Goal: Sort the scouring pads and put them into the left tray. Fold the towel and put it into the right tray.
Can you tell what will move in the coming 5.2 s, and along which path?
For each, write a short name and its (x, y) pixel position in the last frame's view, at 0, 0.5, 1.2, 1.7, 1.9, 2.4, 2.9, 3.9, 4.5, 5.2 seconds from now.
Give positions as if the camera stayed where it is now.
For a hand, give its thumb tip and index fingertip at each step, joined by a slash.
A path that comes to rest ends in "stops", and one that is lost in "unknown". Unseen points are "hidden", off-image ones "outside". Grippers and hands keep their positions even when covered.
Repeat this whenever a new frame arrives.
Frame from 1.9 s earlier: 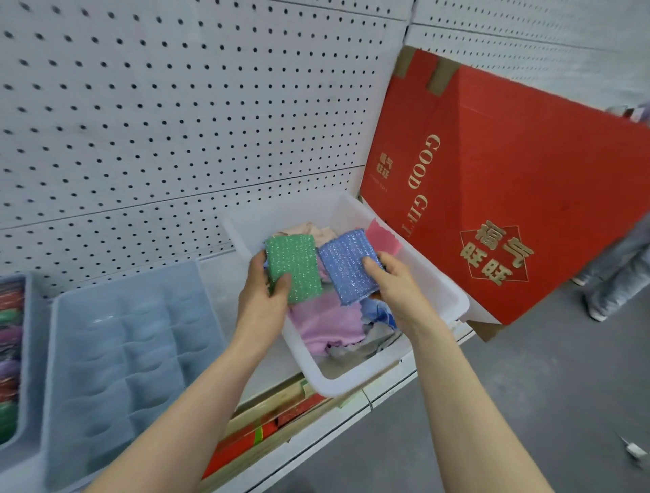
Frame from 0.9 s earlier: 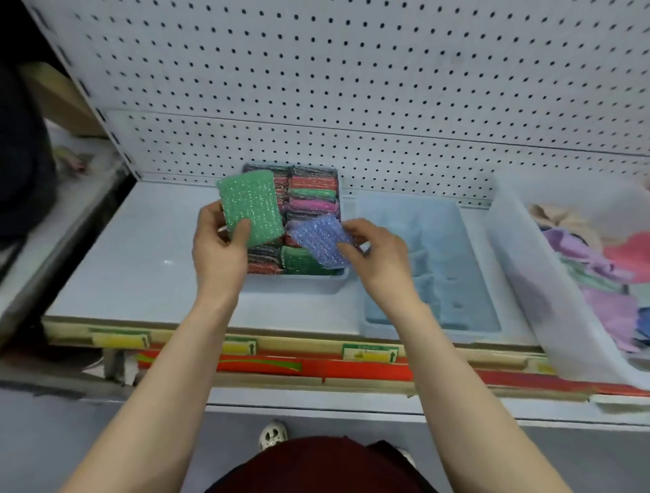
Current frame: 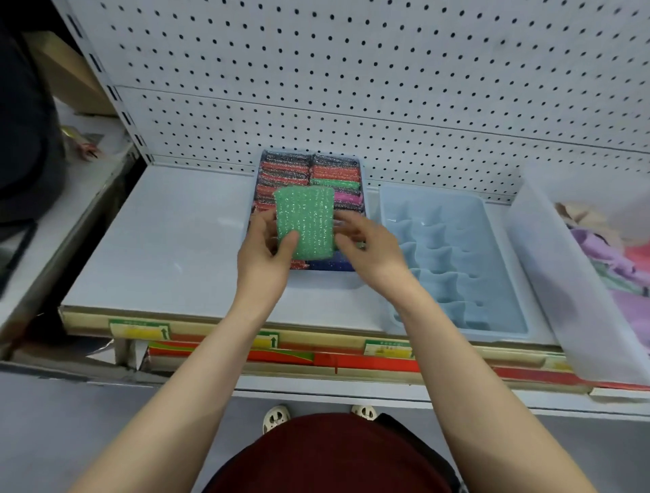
green scouring pad: (305, 222) (330, 256) (317, 269) (348, 275) stops
light blue divided tray: (449, 260) (449, 260) (449, 260) (443, 266) (437, 265) (449, 250) (451, 233) (459, 240) stops
lilac-pink cloth: (606, 252) (606, 252) (606, 252) (606, 252) (606, 252) (606, 252) (606, 252) outside (623, 165) (530, 129)
left hand: (294, 234)/(286, 214) (298, 266)/(292, 255) (294, 265)/(294, 265) (296, 262)/(295, 261) (307, 264)/(305, 267) (378, 266)/(377, 239) (390, 266)/(385, 243) outside outside (487, 55)/(471, 53)
right hand: (337, 235)/(326, 219) (368, 261)/(354, 248) (326, 258)/(324, 240) (469, 272)/(485, 250) (488, 273)/(485, 253) (409, 265)/(416, 254) (421, 247)/(425, 243) outside (647, 105)/(648, 87) (597, 68)/(606, 82)

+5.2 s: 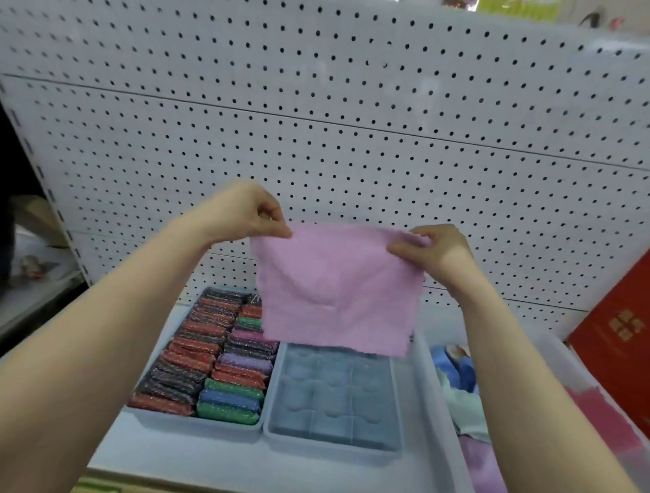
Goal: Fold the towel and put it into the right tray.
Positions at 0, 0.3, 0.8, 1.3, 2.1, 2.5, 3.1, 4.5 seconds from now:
lilac-pink cloth: (338, 288) (344, 263) (332, 323) (335, 292) (338, 277) (341, 305) (344, 282) (349, 265)
left hand: (293, 236)/(280, 234) (276, 227)/(277, 229) (312, 242)/(322, 244) (330, 248)/(341, 250) (321, 241)/(320, 233) (318, 229)/(321, 229) (350, 239)/(357, 218) (323, 242)/(340, 235)
right hand: (390, 245)/(406, 253) (405, 227)/(406, 241) (349, 275)/(358, 280) (346, 250)/(352, 246) (365, 245)/(370, 239) (370, 239)/(386, 247) (359, 211)/(350, 230) (376, 241)/(360, 235)

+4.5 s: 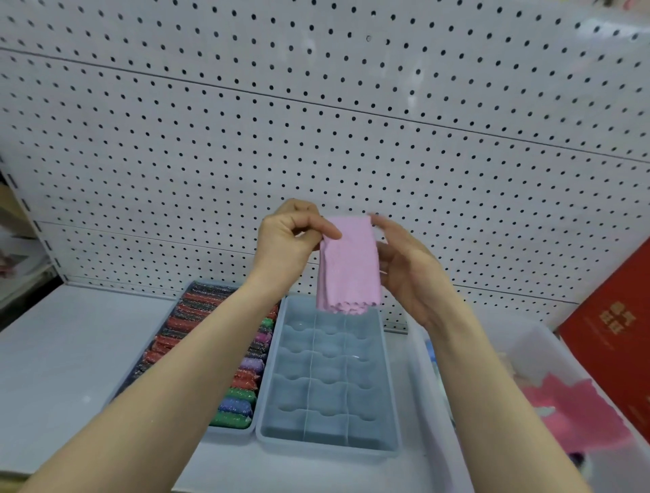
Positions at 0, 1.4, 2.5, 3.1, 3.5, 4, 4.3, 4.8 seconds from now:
lilac-pink cloth: (348, 262) (333, 254) (319, 324) (303, 318) (300, 320) (297, 322) (295, 321) hidden
left hand: (319, 237)/(338, 231) (319, 275)/(336, 251) (301, 327)/(306, 306) (280, 335)/(279, 313) (279, 336)/(277, 314) (278, 336)/(277, 314) (273, 337)/(273, 316) (339, 328)/(344, 311)
right hand: (377, 236)/(359, 230) (342, 267)/(351, 243) (325, 330)/(325, 329) (313, 318)/(312, 315) (302, 320)/(300, 316) (296, 320)/(301, 319) (305, 314)/(305, 309) (486, 369)/(486, 375)

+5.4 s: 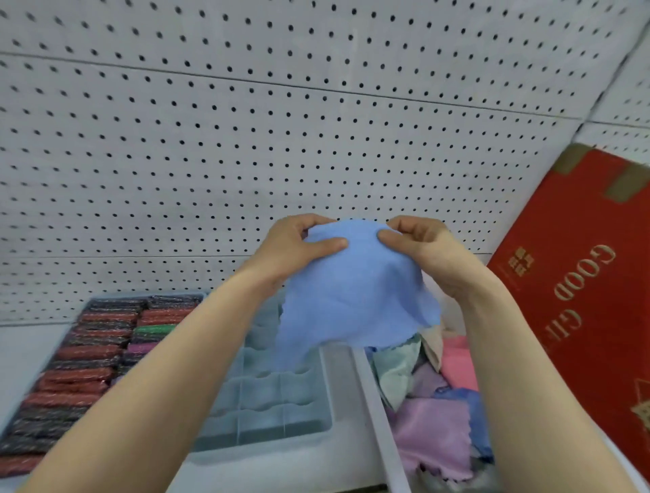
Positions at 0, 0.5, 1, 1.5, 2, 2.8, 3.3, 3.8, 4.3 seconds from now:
light blue cloth: (352, 290) (296, 289) (273, 274) (255, 282) (268, 291) (255, 303) (251, 287) (243, 273) (263, 294)
left hand: (346, 243)/(341, 230) (277, 219)/(277, 223) (167, 242)/(168, 242) (233, 229)/(238, 224) (217, 219)/(215, 226) (215, 247)/(226, 252) (257, 242)/(270, 229) (211, 221)/(225, 215) (239, 276)/(244, 261)
right hand: (379, 232)/(383, 245) (294, 254)/(295, 236) (319, 204)/(319, 206) (253, 237)/(255, 245) (264, 240)/(264, 237) (281, 250)/(291, 247) (256, 218)/(253, 228) (251, 278)/(242, 270) (267, 269)/(258, 256)

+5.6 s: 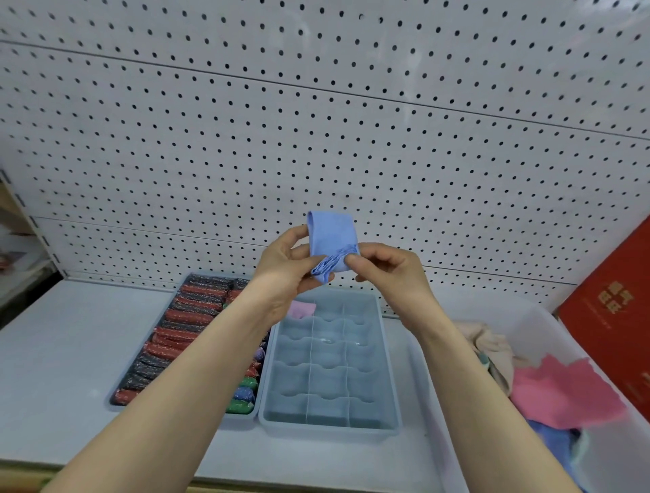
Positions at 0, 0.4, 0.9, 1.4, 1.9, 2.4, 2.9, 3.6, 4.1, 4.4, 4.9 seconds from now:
light blue cloth: (332, 244) (336, 246) (333, 291) (327, 304) (325, 307) (324, 313) stops
pale mint green cloth: (483, 362) (483, 362) (483, 362) (483, 362) (483, 362) (483, 362) (483, 362) (470, 331) (461, 303) (436, 277) (370, 262)
left hand: (329, 259)/(322, 232) (348, 269)/(329, 234) (317, 277)/(329, 276) (313, 309)/(314, 291) (286, 320)/(295, 311) (288, 327)/(297, 316) (326, 308)/(333, 296) (464, 324)/(463, 299) (456, 246)/(455, 254) (385, 225)/(405, 214) (293, 207)/(295, 206)
right hand: (349, 259)/(346, 260) (353, 258)/(365, 243) (352, 298)/(348, 294) (331, 309)/(328, 307) (337, 312)/(331, 306) (341, 314)/(335, 312) (433, 299)/(424, 295) (477, 302)/(475, 305) (487, 252)/(483, 264) (448, 259)/(455, 257) (427, 232)/(430, 230)

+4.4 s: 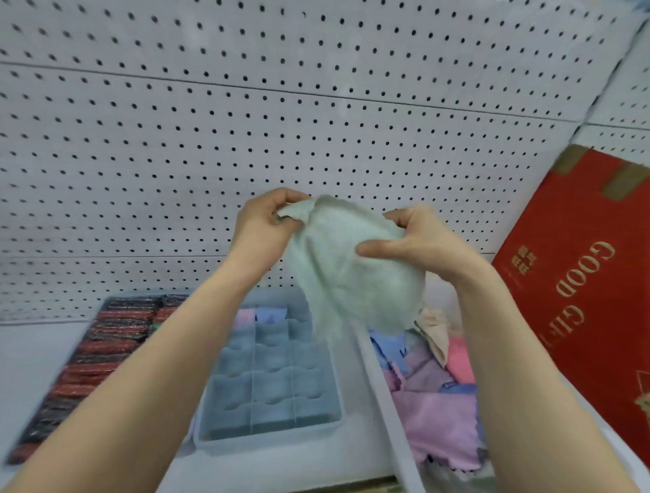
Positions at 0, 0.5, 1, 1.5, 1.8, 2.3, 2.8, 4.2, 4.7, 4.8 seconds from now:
pale mint green cloth: (352, 264) (283, 260) (245, 264) (264, 295) (267, 300) (267, 284) (249, 270) (260, 281) (255, 259) (245, 265)
left hand: (296, 219)/(313, 206) (196, 212)/(197, 211) (260, 236)/(265, 226) (237, 225)/(258, 250) (245, 248)/(252, 233) (229, 224)/(234, 220) (256, 220)/(263, 199) (235, 248)/(251, 248) (248, 257)/(247, 244) (243, 265)/(246, 255)
right hand: (358, 246)/(367, 242) (336, 222)/(341, 219) (275, 207)/(263, 239) (273, 234)/(262, 238) (297, 229)/(284, 225) (292, 223)/(298, 225) (266, 197)/(258, 206) (293, 250)/(273, 234) (274, 256)/(270, 233) (277, 261)/(266, 225)

